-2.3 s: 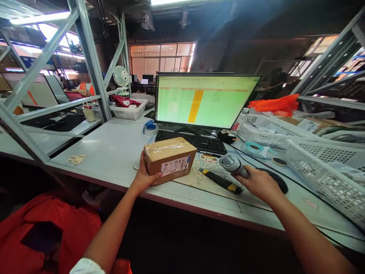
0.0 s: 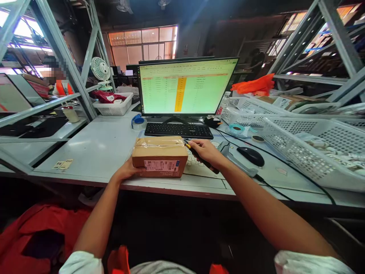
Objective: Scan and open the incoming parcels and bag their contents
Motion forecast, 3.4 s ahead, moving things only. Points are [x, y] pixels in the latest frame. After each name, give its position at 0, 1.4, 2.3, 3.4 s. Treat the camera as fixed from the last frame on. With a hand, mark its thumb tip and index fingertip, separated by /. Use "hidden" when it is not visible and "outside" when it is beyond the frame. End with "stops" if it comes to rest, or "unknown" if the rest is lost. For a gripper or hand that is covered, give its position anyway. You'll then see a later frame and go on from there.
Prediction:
small brown cardboard parcel: [160, 156] [143, 153] [144, 155] [154, 159]
black and yellow utility knife: [201, 158] [173, 152] [167, 147] [187, 140]
left hand: [146, 169]/[143, 151] [146, 163]/[149, 139] [147, 165]/[144, 146] [143, 173]/[129, 148]
right hand: [186, 142]/[189, 150] [166, 146]/[163, 136] [165, 148]/[160, 138] [161, 150]/[155, 147]

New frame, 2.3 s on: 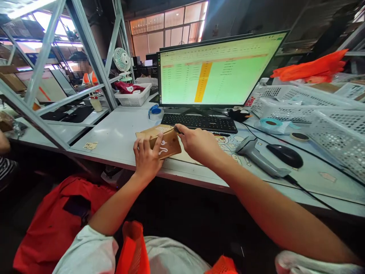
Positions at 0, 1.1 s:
small brown cardboard parcel: [159, 142] [169, 147]
black and yellow utility knife: [182, 134] [205, 127]
left hand: [161, 151]/[160, 133] [157, 158]/[146, 135]
right hand: [181, 136]/[176, 127] [176, 137]/[170, 135]

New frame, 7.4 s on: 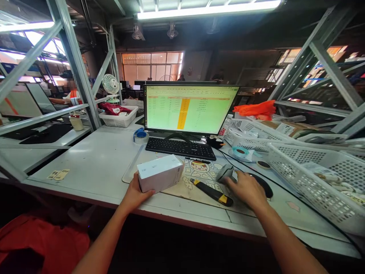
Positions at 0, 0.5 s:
gray barcode scanner: [228, 175] [238, 185]
right hand: [225, 174]/[232, 171] [193, 157]/[192, 152]

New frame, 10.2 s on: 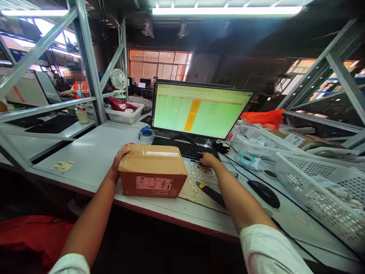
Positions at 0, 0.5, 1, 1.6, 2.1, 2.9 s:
black and yellow utility knife: [212, 194] [208, 187] [197, 191] [196, 221] [206, 211] [216, 206]
larger brown cardboard parcel with beauty logo: [152, 170] [150, 175] [148, 173] [149, 174] [144, 171] [173, 177]
left hand: [131, 148]/[134, 145] [133, 146]/[139, 144] [133, 145]/[139, 143] [132, 147]/[138, 146] [132, 184]/[120, 170] [169, 182]/[166, 168]
right hand: [196, 158]/[199, 154] [206, 189]/[203, 182] [185, 171]/[182, 173] [186, 193]/[177, 183] [200, 191]/[198, 186] [206, 185]/[204, 173]

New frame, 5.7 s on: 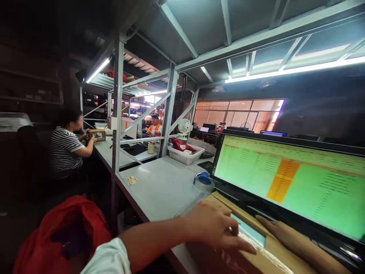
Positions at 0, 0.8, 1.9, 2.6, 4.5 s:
larger brown cardboard parcel with beauty logo: [240, 244] [247, 267] outside outside outside
pale wrapped product box with black markings: [249, 230] [249, 230] [249, 230] [238, 242] hidden
left hand: [257, 261]/[237, 235] outside/[231, 256] [220, 209]/[228, 199] [187, 194]/[190, 192] [158, 225]/[177, 248]

